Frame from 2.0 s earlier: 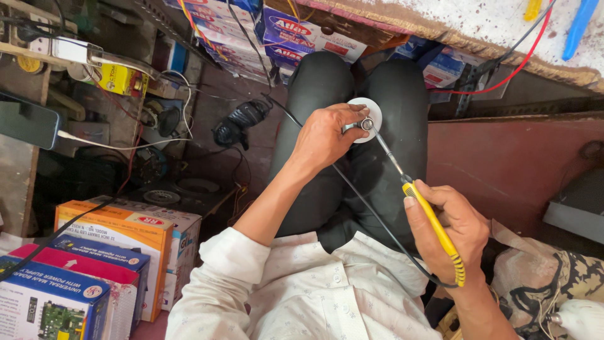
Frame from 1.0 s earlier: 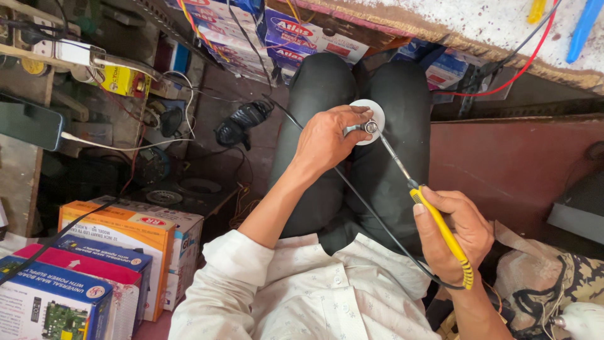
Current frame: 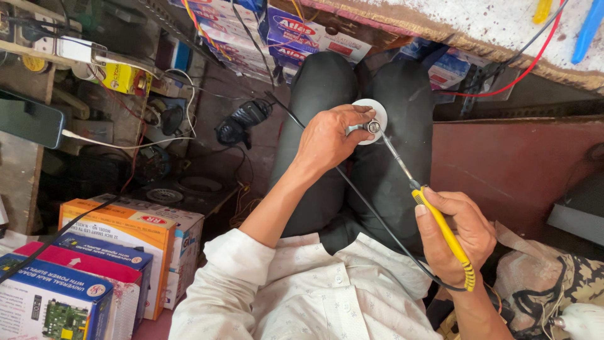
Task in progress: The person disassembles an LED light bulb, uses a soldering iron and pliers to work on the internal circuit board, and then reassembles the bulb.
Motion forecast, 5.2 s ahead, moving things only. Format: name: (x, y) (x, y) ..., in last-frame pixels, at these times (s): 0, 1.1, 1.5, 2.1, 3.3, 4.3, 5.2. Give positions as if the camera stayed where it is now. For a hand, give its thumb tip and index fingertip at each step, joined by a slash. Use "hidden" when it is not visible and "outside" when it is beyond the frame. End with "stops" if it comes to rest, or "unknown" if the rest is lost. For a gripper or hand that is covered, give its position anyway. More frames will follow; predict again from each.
white LED bulb housing with metal cap: (369, 122) (369, 122) (369, 122) (368, 123) hidden (368, 123) (471, 9)
yellow-handled soldering iron: (426, 205) (426, 205) (426, 205) (423, 205) (424, 207) (427, 207) (593, 139)
right hand: (423, 202)/(428, 194) (423, 203)/(429, 193) (423, 203)/(427, 193) (420, 204)/(424, 192) (422, 206)/(427, 196) (425, 206)/(431, 196) (598, 158)/outside

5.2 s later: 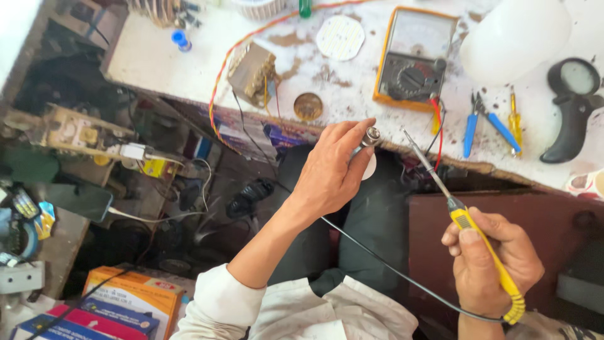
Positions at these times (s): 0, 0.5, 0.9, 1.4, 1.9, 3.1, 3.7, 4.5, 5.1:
white LED bulb housing with metal cap: (364, 151) (372, 128) (373, 123) (375, 127) (375, 131) (346, 172) (346, 168) (338, 163) (340, 164)
yellow-handled soldering iron: (462, 220) (464, 189) (465, 187) (464, 195) (472, 193) (430, 192) (438, 233) (431, 225) (425, 213)
left hand: (369, 155)/(371, 122) (375, 136)/(383, 101) (374, 135)/(385, 97) (377, 139)/(387, 101) (374, 144)/(388, 106) (351, 170)/(345, 152) (354, 172)/(346, 153) (357, 164)/(338, 153) (355, 162)/(344, 153)
right hand: (467, 233)/(471, 223) (473, 199)/(472, 187) (477, 196)/(475, 184) (470, 201)/(473, 191) (482, 198)/(477, 189) (451, 195)/(436, 187) (444, 236)/(441, 221) (438, 230)/(438, 216) (430, 217)/(428, 205)

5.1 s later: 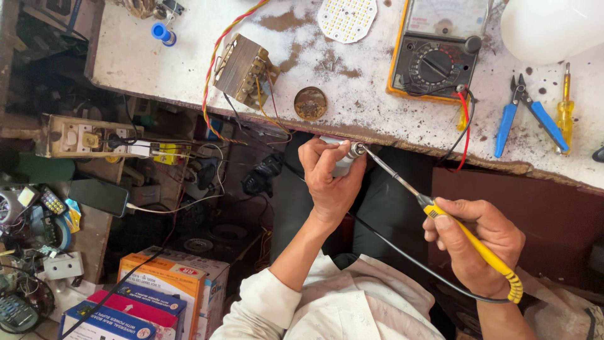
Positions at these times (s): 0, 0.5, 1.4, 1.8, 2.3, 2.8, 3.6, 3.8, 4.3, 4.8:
white LED bulb housing with metal cap: (345, 157) (348, 159) (348, 155) (347, 129) (356, 141) (344, 155) stops
yellow-handled soldering iron: (437, 213) (434, 214) (475, 211) (479, 206) (475, 221) (443, 207) (442, 200) (440, 203) (432, 200) (464, 198)
left hand: (362, 153)/(348, 146) (361, 153)/(349, 147) (364, 152)/(345, 135) (372, 122)/(348, 101) (364, 143)/(356, 116) (349, 157)/(340, 133) stops
right hand: (443, 218)/(441, 205) (439, 217)/(440, 206) (484, 213)/(479, 207) (495, 211)/(487, 206) (488, 227)/(483, 218) (454, 209)/(450, 199) (450, 200)/(444, 192) (445, 204)/(442, 194) (445, 203)/(442, 196) (476, 199)/(472, 197)

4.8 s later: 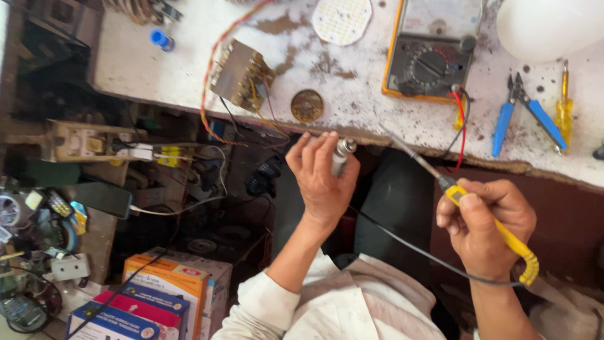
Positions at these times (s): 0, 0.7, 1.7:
yellow-handled soldering iron: (458, 195) (434, 199) (429, 207)
right hand: (469, 197)/(465, 195) (444, 201)/(439, 192) (436, 206)/(434, 199)

